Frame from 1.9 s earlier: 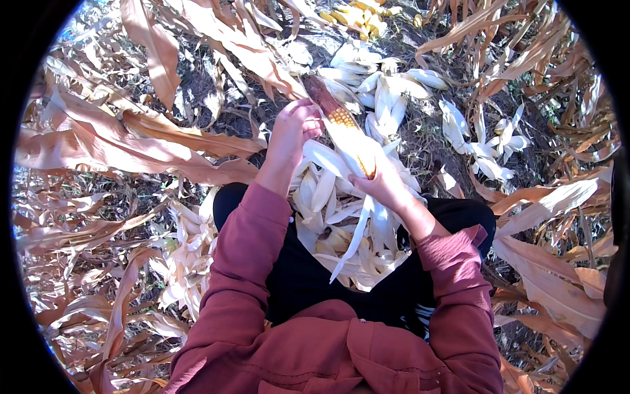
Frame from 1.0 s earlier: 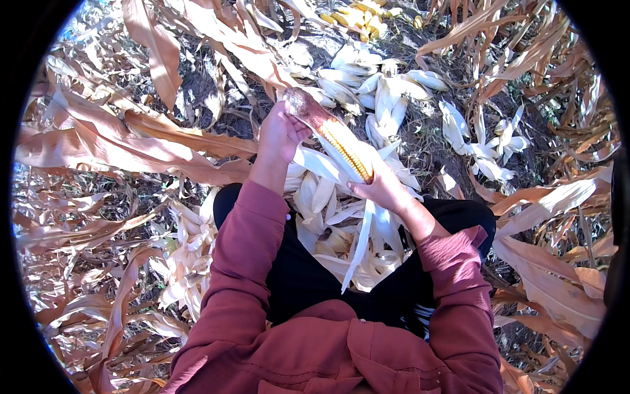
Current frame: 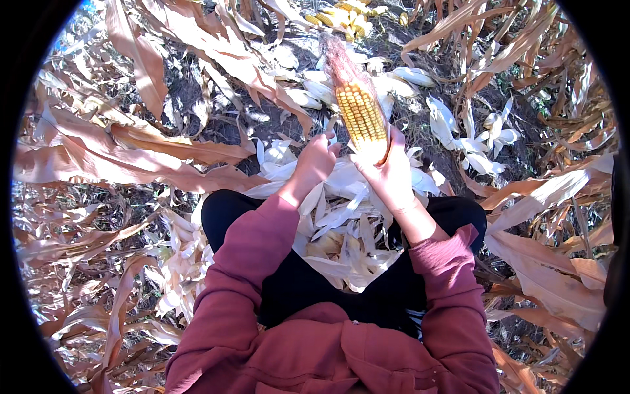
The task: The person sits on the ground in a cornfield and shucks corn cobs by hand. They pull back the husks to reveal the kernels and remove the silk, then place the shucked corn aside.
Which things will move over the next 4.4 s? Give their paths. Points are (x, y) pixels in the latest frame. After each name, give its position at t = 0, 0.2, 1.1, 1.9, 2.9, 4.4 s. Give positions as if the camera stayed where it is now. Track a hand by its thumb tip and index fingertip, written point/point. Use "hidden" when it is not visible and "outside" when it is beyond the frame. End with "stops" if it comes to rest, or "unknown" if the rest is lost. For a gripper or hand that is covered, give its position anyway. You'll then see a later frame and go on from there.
yellow corn cob: (360, 113) (330, 125) (362, 160) (351, 152) (342, 151) (330, 195)
pale corn husk: (349, 179) (403, 182) (351, 209) (348, 211) (347, 221) (308, 181)
small tuft of corn silk: (337, 54) (301, 86) (388, 124) (371, 113) (378, 125) (376, 133)
left hand: (339, 144)/(335, 137) (341, 136)/(340, 122) (365, 187)/(368, 157) (357, 174)/(358, 146) (335, 159)/(356, 140) (325, 209)/(321, 189)
right hand: (353, 159)/(384, 127) (338, 170)/(362, 136) (379, 119)/(372, 109) (377, 128)/(372, 130) (390, 121)/(377, 114) (386, 137)/(375, 141)

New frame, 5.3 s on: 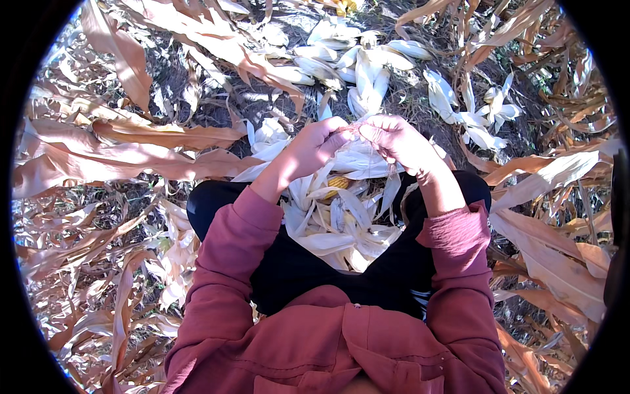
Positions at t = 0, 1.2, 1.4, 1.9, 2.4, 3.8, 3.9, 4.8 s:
small tuft of corn silk: (356, 130) (360, 118) (357, 121) (370, 110) (372, 121) (501, 212) (479, 230) hidden
left hand: (351, 138)/(349, 139) (349, 127)/(349, 111) (352, 128)/(355, 113) (311, 104)/(314, 98) (360, 134)/(362, 134) (349, 148)/(351, 151) (345, 148)/(348, 150) (345, 153)/(345, 155)
right hand: (362, 129)/(358, 138) (368, 121)/(362, 128) (364, 126)/(362, 134) (374, 107)/(369, 119) (375, 103)/(361, 97) (501, 216)/(494, 208) (482, 231)/(478, 224) (455, 226)/(451, 236)

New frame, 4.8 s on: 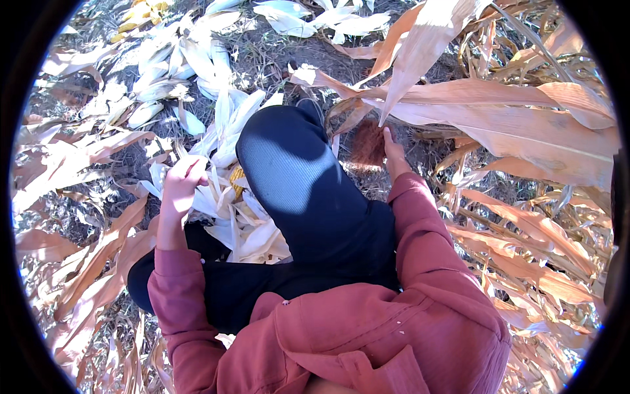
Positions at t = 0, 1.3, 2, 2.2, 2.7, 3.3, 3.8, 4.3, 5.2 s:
large clump of reddish corn silk: (368, 144) (396, 153) (431, 172) (446, 191) (452, 226) (413, 216) (415, 211) (430, 230) (433, 240)
left hand: (201, 164)/(205, 162) (217, 158)/(221, 160) (248, 169)/(227, 131) (382, 237)/(345, 122) (405, 204)/(405, 157) (367, 153)/(375, 115) (348, 134)/(380, 123) (372, 149)/(387, 128) (374, 154)/(386, 129)
right hand: (384, 129)/(389, 138) (398, 158)/(404, 150) (430, 166)/(425, 150) (433, 165)/(429, 136) (374, 177)/(408, 119) (401, 171)/(409, 129) (410, 171)/(420, 159) (445, 158)/(453, 154) (448, 148)/(439, 143)

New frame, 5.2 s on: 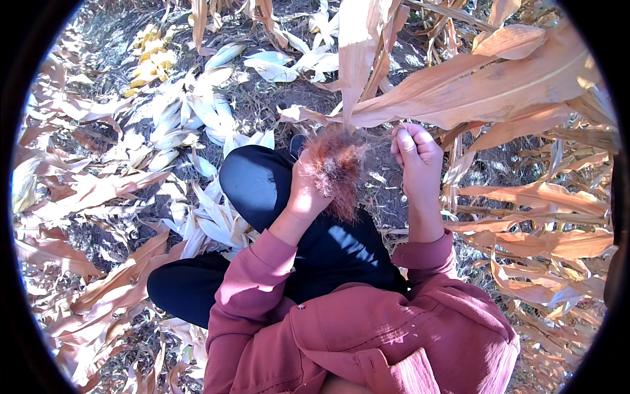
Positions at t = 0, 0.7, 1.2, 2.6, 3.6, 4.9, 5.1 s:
large clump of reddish corn silk: (335, 165) (320, 141) (355, 158) (367, 159) (357, 161) hidden hidden
left hand: (336, 153)/(343, 132) (339, 137)/(335, 121) (359, 157)/(352, 137) (343, 155)/(344, 150) (339, 163)/(344, 156) (244, 199)/(245, 200) (246, 204)/(247, 203)
right hand: (399, 134)/(392, 133) (334, 160)/(347, 119) (360, 163)/(360, 146) (389, 167)/(371, 177) (370, 254)/(374, 255) (277, 140)/(276, 130) (197, 161)/(198, 150)

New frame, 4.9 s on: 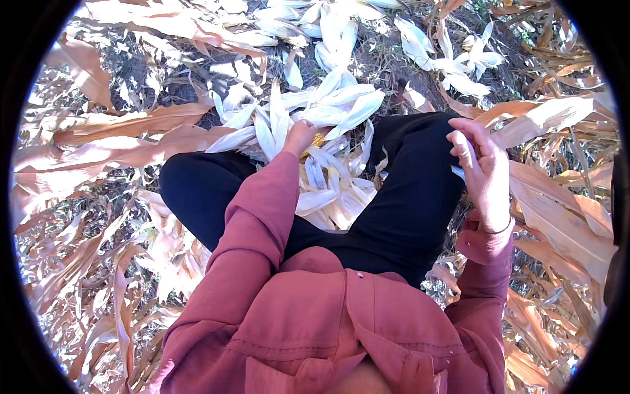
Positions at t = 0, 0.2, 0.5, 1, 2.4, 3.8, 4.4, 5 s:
yellow corn cob: (314, 142) (316, 140) (319, 138) hidden (315, 137) (309, 75) (294, 65) (318, 66)
pale corn husk: (273, 133) (272, 131) (273, 132) (270, 136) (273, 129) (266, 62) (247, 40) (279, 11)
left hand: (311, 128)/(310, 130) (311, 135)/(311, 134) (316, 142)/(318, 140) (316, 140)/(315, 139) (309, 141)/(306, 135) (321, 94)/(310, 66) (299, 71)/(297, 61) (310, 72)/(315, 47)
right hand: (455, 136)/(454, 125) (373, 80)/(372, 69) (328, 65)/(331, 63) (326, 73)/(331, 68) (323, 60)/(328, 62) (313, 40)/(323, 52) (326, 62)/(337, 39) (313, 69)/(312, 63)

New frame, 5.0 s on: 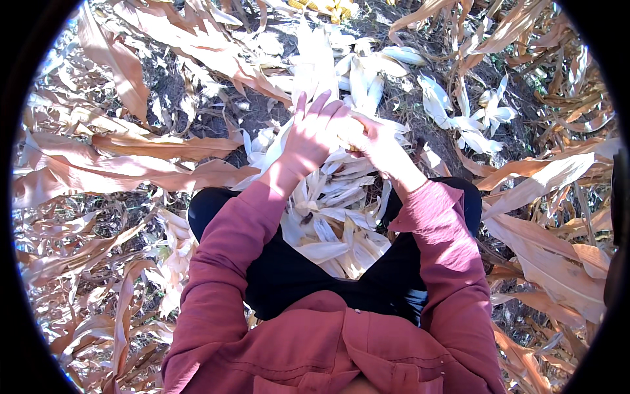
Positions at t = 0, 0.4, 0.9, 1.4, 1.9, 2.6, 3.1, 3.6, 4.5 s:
yellow corn cob: (346, 128) (366, 108) (324, 135) (352, 153) (327, 145) (358, 149) (365, 159) (305, 130) (335, 138)
pale corn husk: (315, 69) (349, 70) (314, 96) (386, 90) (352, 85) (374, 83) (396, 82) (429, 77) (146, 268)
left hand: (338, 132)/(345, 110) (334, 141)/(334, 130) (325, 122)/(335, 127) (363, 160)/(364, 150) (340, 149)/(335, 146) (365, 176)/(342, 150) (373, 151)/(377, 153) (306, 112)/(316, 122) (342, 131)/(337, 142)
right hand: (342, 132)/(341, 124) (373, 104)/(367, 107) (329, 141)/(344, 112) (405, 68)/(398, 72) (398, 73)/(399, 78) (376, 82)/(366, 86) (408, 75)/(395, 67) (449, 69)/(442, 67) (206, 248)/(197, 213)

